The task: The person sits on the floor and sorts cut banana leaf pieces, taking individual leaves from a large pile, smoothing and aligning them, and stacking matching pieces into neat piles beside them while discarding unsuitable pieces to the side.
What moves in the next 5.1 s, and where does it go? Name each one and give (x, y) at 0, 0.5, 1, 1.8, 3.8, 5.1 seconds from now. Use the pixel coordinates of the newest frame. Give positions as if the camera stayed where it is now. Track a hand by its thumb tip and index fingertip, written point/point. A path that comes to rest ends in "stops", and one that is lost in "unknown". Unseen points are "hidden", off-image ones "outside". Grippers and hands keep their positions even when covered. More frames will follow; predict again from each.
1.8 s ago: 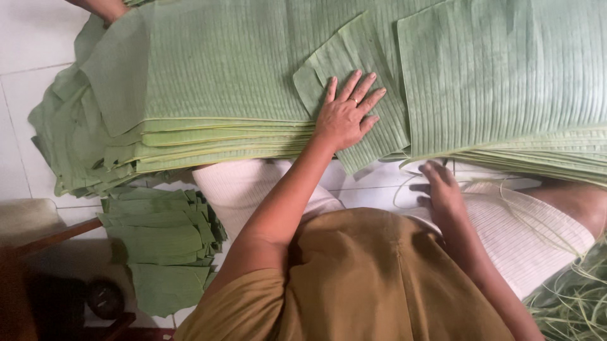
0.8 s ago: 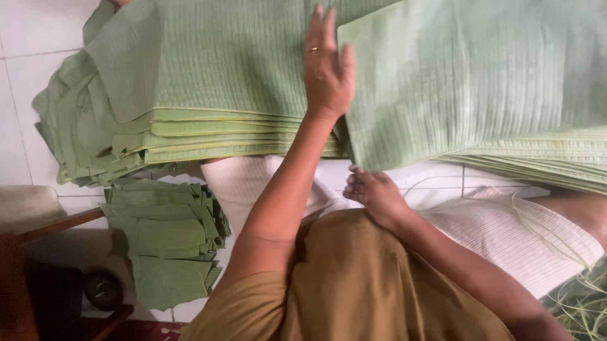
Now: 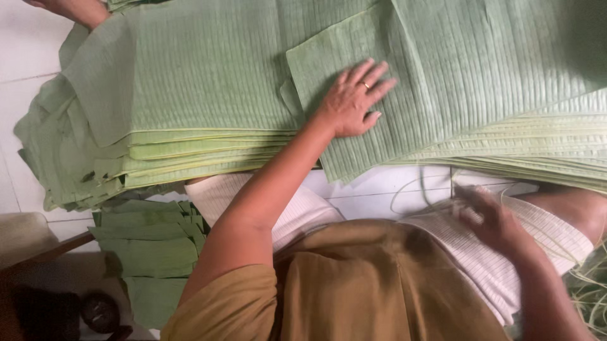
long banana leaf: (451, 76) (464, 62) (514, 88) (470, 70) (464, 69) (478, 76)
left hand: (375, 114)/(389, 84) (387, 125)/(404, 109) (391, 108)/(395, 69) (383, 102)/(392, 69) (386, 99)/(391, 64) outside
right hand: (458, 215)/(458, 188) (439, 137)/(438, 149) (549, 197)/(532, 208) (448, 256)/(438, 233) (470, 227)/(472, 214) (402, 195)/(395, 205)

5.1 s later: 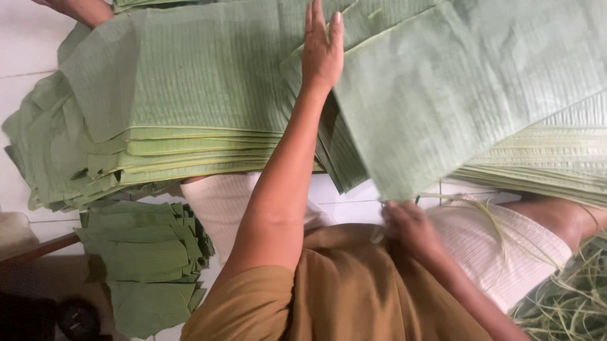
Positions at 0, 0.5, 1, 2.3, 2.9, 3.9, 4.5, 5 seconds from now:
long banana leaf: (465, 90) (441, 85) (434, 78) (398, 97) (402, 78) hidden hidden hidden
wide banana leaf section: hidden (569, 32) (569, 32) (569, 32) (569, 32) (569, 32) (502, 95) (470, 102)
narrow banana leaf offcut: hidden hidden hidden hidden hidden (371, 119) (367, 119) (345, 96)
left hand: (341, 13)/outside (373, 100)/(380, 73) (387, 123)/(401, 109) (371, 102)/(380, 77) (383, 118)/(396, 104) (377, 103)/(376, 71) (357, 124)/(345, 115) (345, 121)/(346, 129)
right hand: (393, 204)/(386, 213) (446, 224)/(431, 223) (447, 136)/(441, 141) (466, 220)/(462, 208) (437, 128)/(435, 136) (382, 177)/(381, 182) (439, 178)/(426, 182) (418, 181)/(415, 185)

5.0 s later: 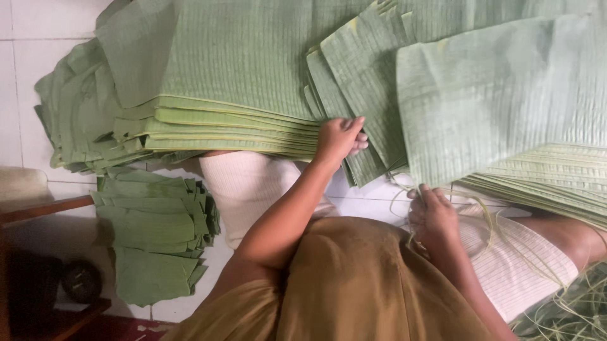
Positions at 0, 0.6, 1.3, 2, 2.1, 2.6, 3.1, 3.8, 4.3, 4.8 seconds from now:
wide banana leaf section: (493, 99) (481, 91) (442, 100) (394, 90) (394, 82) (402, 83) (400, 71) (330, 82) stops
narrow banana leaf offcut: (365, 95) (366, 105) (112, 182) (151, 205) stops
narrow banana leaf offcut: hidden hidden hidden hidden hidden hidden hidden (412, 140) (390, 126) (388, 112)
left hand: (361, 120)/(361, 129) (383, 86)/(383, 94) (131, 211)/(128, 208) (384, 107)/(387, 72) (396, 107)/(406, 76) (394, 114)/(405, 89) (401, 124)/(414, 110) (403, 90)/(406, 54) (403, 115)/(406, 83) (381, 128)/(374, 118)
right hand: (428, 189)/(424, 192) (415, 189)/(414, 193) (421, 185)/(417, 191) (370, 188)/(365, 196) (369, 197)/(367, 202) (494, 197)/(499, 187) (449, 119)/(456, 121) (419, 202)/(415, 211) (486, 222)/(480, 215) unknown

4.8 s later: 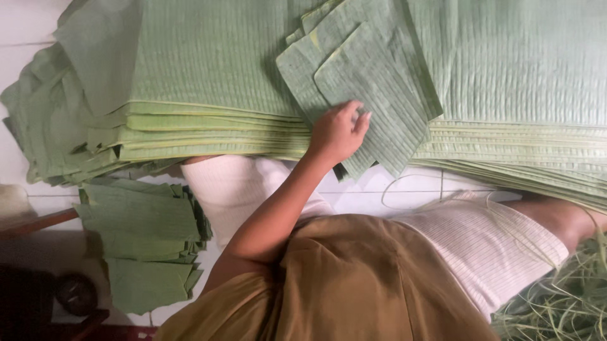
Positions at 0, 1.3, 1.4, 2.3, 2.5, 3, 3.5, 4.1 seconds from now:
narrow banana leaf offcut: (375, 99) (148, 221) (149, 219) (135, 221) stops
stack of rectangular banana leaf pieces: (356, 81) (356, 81) (356, 81) (349, 90) (347, 85) (348, 113) (419, 42) (383, 94)
left hand: (368, 117)/(360, 106) (145, 232)/(129, 240) (143, 227)/(115, 240) (326, 137)/(329, 131) (325, 135)/(329, 130) (320, 161)/(328, 157) (344, 120)/(343, 101) (342, 128)/(343, 128)

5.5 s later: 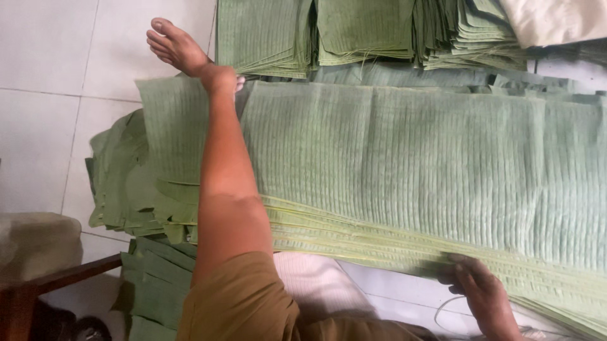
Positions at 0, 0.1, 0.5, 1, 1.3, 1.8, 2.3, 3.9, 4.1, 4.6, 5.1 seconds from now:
long banana leaf with tapered end: (398, 156) (404, 161) (440, 172) (472, 190) (541, 219) (539, 212) (548, 215) outside (604, 292) (537, 212) (563, 217)
left hand: (229, 60)/(219, 57) (228, 61)/(206, 54) (347, 176)/(357, 143) (378, 232)/(391, 181) (422, 243)/(440, 205) (439, 237)/(449, 207) (425, 196)/(444, 181) (441, 213)/(462, 184) (438, 186)/(459, 164) (443, 207)/(460, 193) (439, 213)/(456, 193)
right hand: (461, 268)/(452, 261) (457, 265)/(448, 260) (440, 240)/(427, 232) (598, 252)/(599, 253) outside (475, 237)/(465, 242) (488, 271)/(479, 264) outside outside (400, 252)/(391, 253) (517, 267)/(512, 265)

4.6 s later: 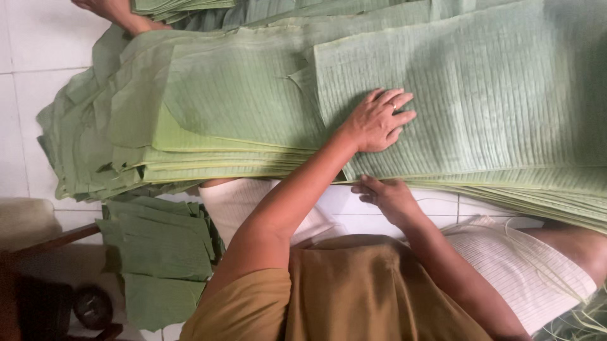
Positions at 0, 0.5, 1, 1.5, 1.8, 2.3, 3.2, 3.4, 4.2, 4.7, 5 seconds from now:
long banana leaf with tapered end: (465, 99) (483, 102) (530, 154) (485, 114) (466, 97) (489, 90) (493, 121) (472, 98) (459, 89) (520, 121) (554, 143)
left hand: (401, 128)/(415, 112) (399, 136)/(413, 113) (403, 138)/(411, 107) (359, 68)/(354, 40) (403, 134)/(415, 117) (399, 136)/(411, 116) (358, 85)/(363, 57) (352, 81)/(344, 56) (400, 142)/(419, 124) (404, 142)/(406, 118) (405, 140)/(418, 106)
right hand: (370, 180)/(362, 183) (472, 170)/(468, 170) (528, 246)/(527, 233) (401, 199)/(397, 198) (375, 179)/(369, 183) (478, 166)/(476, 161) (453, 219)/(447, 231) (392, 186)/(388, 194) (463, 158)/(458, 156) (499, 218)/(496, 218) (593, 269)/(581, 270)

